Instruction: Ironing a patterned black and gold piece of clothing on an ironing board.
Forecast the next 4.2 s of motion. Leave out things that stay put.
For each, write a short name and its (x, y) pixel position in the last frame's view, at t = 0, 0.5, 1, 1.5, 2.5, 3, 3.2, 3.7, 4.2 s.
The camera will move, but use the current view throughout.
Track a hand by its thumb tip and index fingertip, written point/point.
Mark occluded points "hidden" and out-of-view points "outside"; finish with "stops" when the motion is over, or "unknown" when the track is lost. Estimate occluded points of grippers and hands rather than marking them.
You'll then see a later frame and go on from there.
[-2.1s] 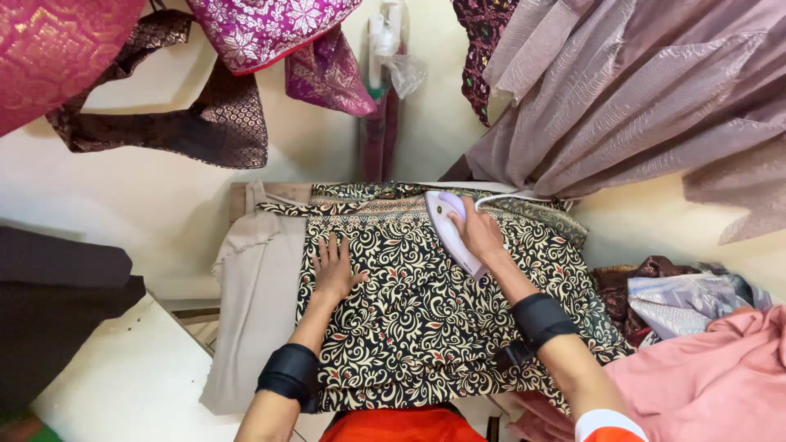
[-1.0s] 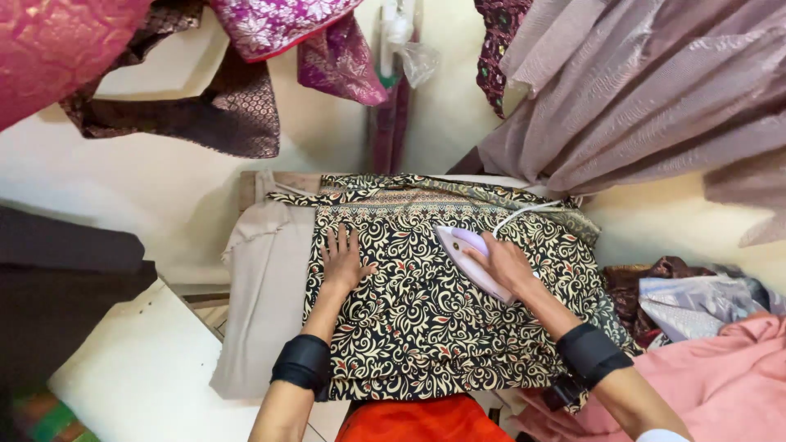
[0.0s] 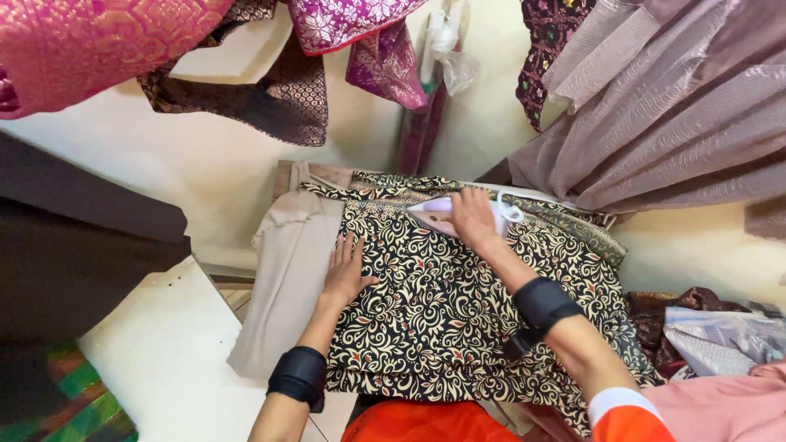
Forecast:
white and lilac iron: (454, 216) (482, 220) (395, 208) (476, 223) (467, 220) (469, 214) stops
black and gold patterned garment: (461, 295) (461, 295) (461, 295) (461, 295) (461, 295) (461, 295) (450, 277) (445, 271) (422, 270)
beige ironing board cover cloth: (291, 282) (291, 282) (291, 282) (291, 282) (296, 283) (295, 271) (293, 270) (307, 274) (278, 260)
left hand: (377, 281)/(359, 237) (360, 288)/(339, 244) (353, 290)/(333, 246) (354, 291)/(334, 247) (314, 219)/(300, 197) (288, 202)/(272, 182) (269, 195)/(247, 180) (261, 186)/(258, 187) (266, 196)/(252, 180)
right hand: (441, 218)/(455, 199) (462, 216)/(484, 200) (361, 198)/(382, 181) (449, 215)/(471, 202) (443, 210)/(468, 195) (341, 212)/(342, 195) (296, 189)/(302, 167) (299, 148)/(298, 141) (345, 158)/(342, 134)

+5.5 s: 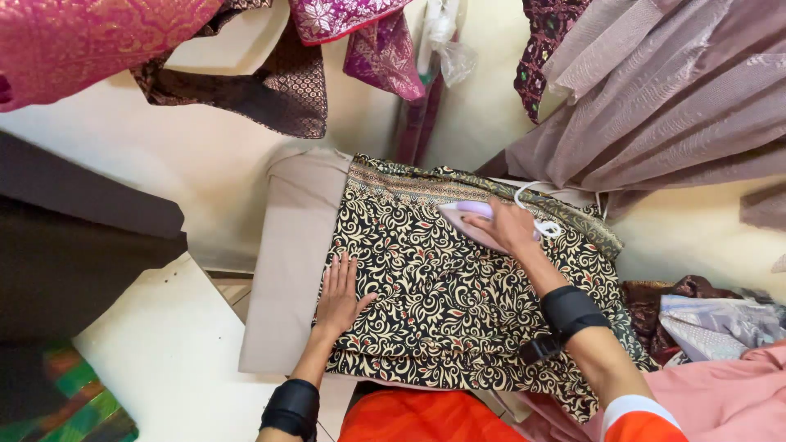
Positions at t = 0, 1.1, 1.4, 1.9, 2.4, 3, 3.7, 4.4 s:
white and lilac iron: (485, 225) (507, 234) (420, 225) (450, 244) (388, 236) (471, 240) (419, 259) (423, 276)
left hand: (376, 295)/(350, 257) (373, 293)/(346, 261) (390, 301)/(374, 269) (372, 302)/(352, 272) (375, 308)/(344, 273) (367, 319)/(339, 279) (367, 324)/(368, 303) (374, 334)/(362, 302)
right hand: (466, 222)/(488, 206) (494, 230)/(505, 215) (400, 228)/(412, 211) (433, 248)/(448, 230) (369, 235)/(387, 216) (451, 236)/(467, 221) (400, 260)/(418, 246) (405, 279)/(426, 268)

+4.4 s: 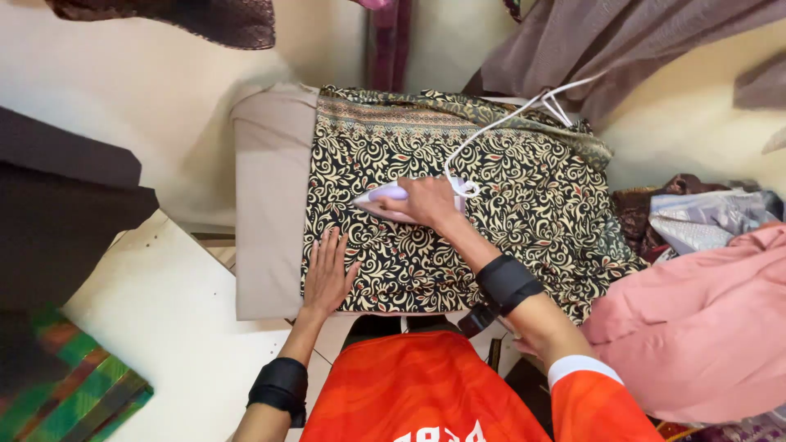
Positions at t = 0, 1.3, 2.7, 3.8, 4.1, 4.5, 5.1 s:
white and lilac iron: (403, 203) (564, 209) (504, 239) (565, 246) (525, 254) (538, 253) (469, 276)
left hand: (359, 265)/(343, 234) (392, 255)/(366, 223) (393, 256)/(367, 223) (396, 256)/(369, 224) (397, 256)/(370, 225) (392, 267)/(362, 234) (373, 274)/(345, 241)
right hand: (383, 204)/(404, 192) (552, 197)/(566, 195) (479, 255)/(493, 238) (550, 254)/(561, 243) (503, 271)/(517, 258) (522, 262)/(533, 248) (442, 292)/(462, 280)

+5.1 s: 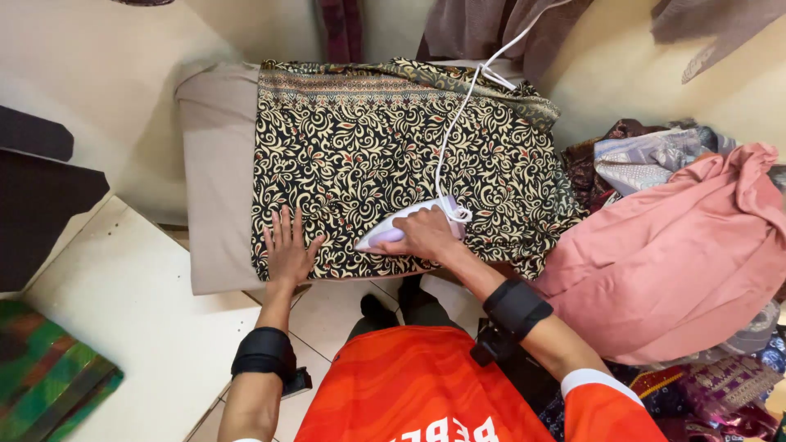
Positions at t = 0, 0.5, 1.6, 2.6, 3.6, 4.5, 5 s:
white and lilac iron: (408, 230) (485, 233) (351, 251) (324, 253) (440, 236) (515, 171) (476, 153)
left hand: (324, 239)/(294, 209) (320, 241)/(289, 211) (274, 265)/(263, 240) (250, 270)/(237, 260) (333, 232)/(319, 208) (378, 202)/(365, 174) (418, 192)/(383, 149)
right hand: (380, 246)/(403, 235) (469, 238)/(486, 227) (326, 254)/(353, 241) (300, 254)/(325, 237) (422, 240)/(442, 230) (497, 167)/(516, 164) (464, 137)/(484, 138)

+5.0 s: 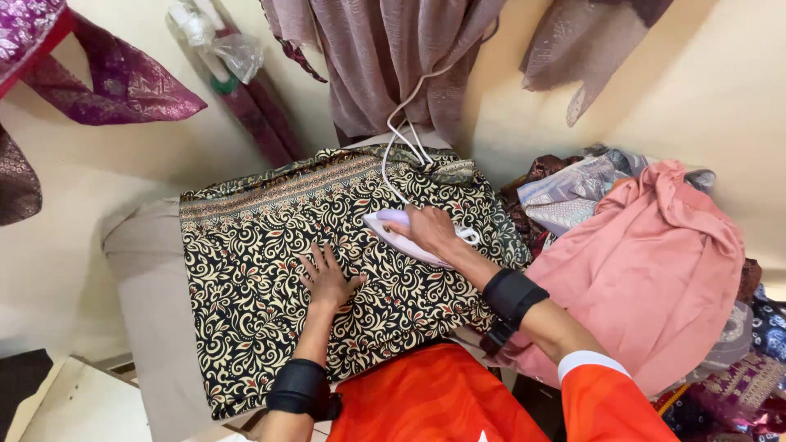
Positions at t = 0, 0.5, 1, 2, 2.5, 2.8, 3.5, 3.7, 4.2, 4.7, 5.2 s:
white and lilac iron: (407, 235) (480, 175) (406, 203) (323, 174) (137, 195) (81, 216) (102, 228) (108, 228) (82, 227) stops
left hand: (366, 279)/(323, 244) (364, 278)/(324, 242) (362, 277)/(322, 243) (307, 289)/(279, 269) (286, 305)/(260, 283) (286, 307)/(262, 283) (284, 307)/(275, 283) (280, 308)/(261, 277) (278, 313)/(261, 280) (286, 254)/(277, 241) (327, 205)/(322, 194)
right hand: (389, 225)/(412, 216) (461, 154)/(486, 156) (383, 190)/(406, 186) (328, 159)/(333, 164) (150, 207)/(157, 200) (85, 236)/(101, 226) (135, 258)/(120, 249) (139, 254)/(127, 251) (292, 163)/(293, 160) (323, 143)/(320, 140) (303, 93)/(306, 89)

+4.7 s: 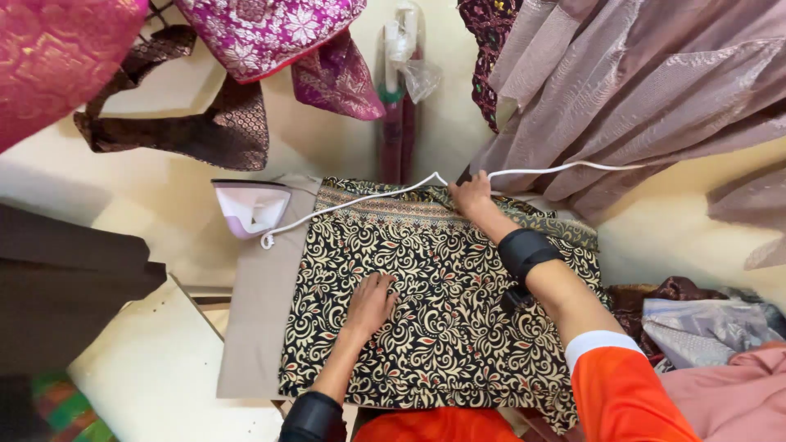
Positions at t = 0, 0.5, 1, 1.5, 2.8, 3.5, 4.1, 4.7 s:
black and gold patterned garment: (436, 301) (436, 301) (436, 301) (430, 276) (419, 291) (406, 323) (336, 348) (399, 321)
left hand: (396, 295)/(391, 278) (449, 262)/(447, 249) (356, 295)/(349, 286) (306, 339)/(276, 335) (306, 285)/(292, 288) (278, 301)/(271, 305) (185, 317)/(179, 329) (320, 273)/(308, 262)
right hand: (459, 197)/(455, 191) (470, 150)/(471, 147) (387, 212)/(377, 204) (338, 188)/(324, 164) (318, 247)/(296, 234) (314, 228)/(307, 219) (257, 209)/(244, 199) (406, 230)/(403, 211)

